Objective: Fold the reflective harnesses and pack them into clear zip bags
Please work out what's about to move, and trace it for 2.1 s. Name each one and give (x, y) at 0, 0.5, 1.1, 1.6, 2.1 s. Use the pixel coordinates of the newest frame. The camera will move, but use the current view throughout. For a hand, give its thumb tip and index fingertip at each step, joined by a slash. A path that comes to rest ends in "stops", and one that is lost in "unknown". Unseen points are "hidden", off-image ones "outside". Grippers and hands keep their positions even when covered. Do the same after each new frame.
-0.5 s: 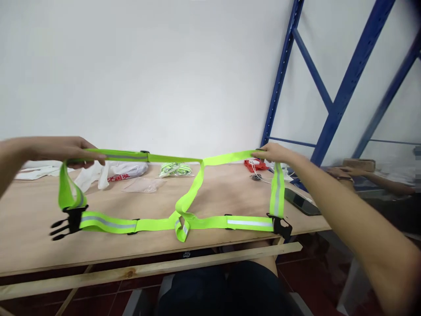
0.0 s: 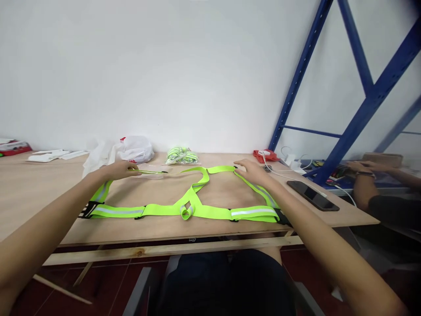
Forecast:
neon green reflective harness with black buckle: (191, 193) (201, 195) (201, 195) stops
left hand: (143, 174)/(138, 172) (191, 237)/(196, 206) (204, 237)/(200, 211) (195, 237)/(194, 211) (188, 236)/(187, 213)
right hand: (237, 172)/(235, 166) (254, 228)/(245, 212) (245, 221)/(241, 210) (246, 221)/(243, 210) (257, 216)/(253, 210)

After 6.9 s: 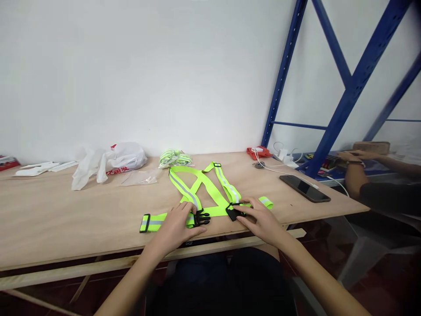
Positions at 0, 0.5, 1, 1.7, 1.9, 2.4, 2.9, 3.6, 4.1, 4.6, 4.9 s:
left hand: (205, 228)/(196, 218) (194, 230)/(193, 220) (209, 217)/(208, 208) (213, 224)/(212, 211) (211, 221)/(210, 210) (210, 221)/(209, 210) (210, 221)/(209, 210) (212, 226)/(212, 213) (183, 225)/(184, 205) (160, 229)/(164, 217) (161, 219)/(164, 209)
right hand: (240, 216)/(233, 209) (241, 221)/(233, 210) (240, 217)/(232, 204) (236, 223)/(228, 209) (240, 219)/(232, 206) (240, 219)/(232, 207) (240, 220)/(233, 206) (228, 226)/(223, 211) (258, 218)/(253, 195) (260, 215)/(252, 201) (275, 198)/(262, 188)

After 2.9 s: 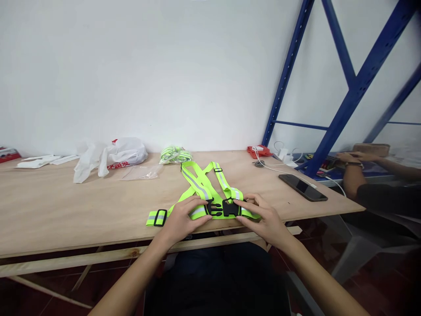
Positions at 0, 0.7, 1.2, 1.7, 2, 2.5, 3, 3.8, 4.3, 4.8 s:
neon green reflective harness with black buckle: (206, 196) (208, 197) (207, 197) (206, 197) (209, 196) (205, 197) (206, 197) (204, 201) (209, 205) (212, 195)
left hand: (210, 215)/(208, 205) (211, 219)/(211, 208) (183, 218)/(185, 199) (160, 222)/(165, 210) (162, 212)/(164, 203) (149, 223)/(153, 215) (204, 236)/(214, 215) (198, 226)/(218, 223) (201, 230)/(222, 230) (225, 234)/(230, 218)
right hand: (239, 214)/(232, 201) (227, 220)/(222, 206) (256, 214)/(252, 191) (258, 210)/(251, 197) (273, 195)/(261, 185) (258, 216)/(249, 203) (250, 203)/(244, 195) (214, 167)/(217, 170) (220, 171)/(221, 168) (215, 167)/(216, 163)

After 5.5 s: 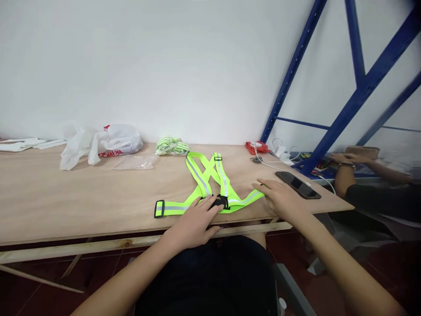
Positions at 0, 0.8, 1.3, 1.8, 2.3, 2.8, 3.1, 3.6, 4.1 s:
neon green reflective harness with black buckle: (210, 188) (212, 188) (213, 189) (215, 188) (216, 189) (216, 189) (214, 190) (219, 187) (222, 184)
left hand: (219, 227)/(225, 207) (196, 157)/(195, 153) (198, 157)/(197, 155) (201, 137)/(200, 134) (209, 158)/(207, 154) (195, 179)/(195, 174) (172, 214)/(174, 201) (195, 179)/(195, 167) (255, 201)/(253, 192)
right hand: (269, 196)/(253, 187) (216, 230)/(210, 207) (218, 229)/(212, 208) (218, 229)/(212, 209) (220, 229)/(212, 208) (223, 227)/(211, 207) (223, 225)/(210, 207) (221, 221)/(211, 207) (223, 228)/(215, 216)

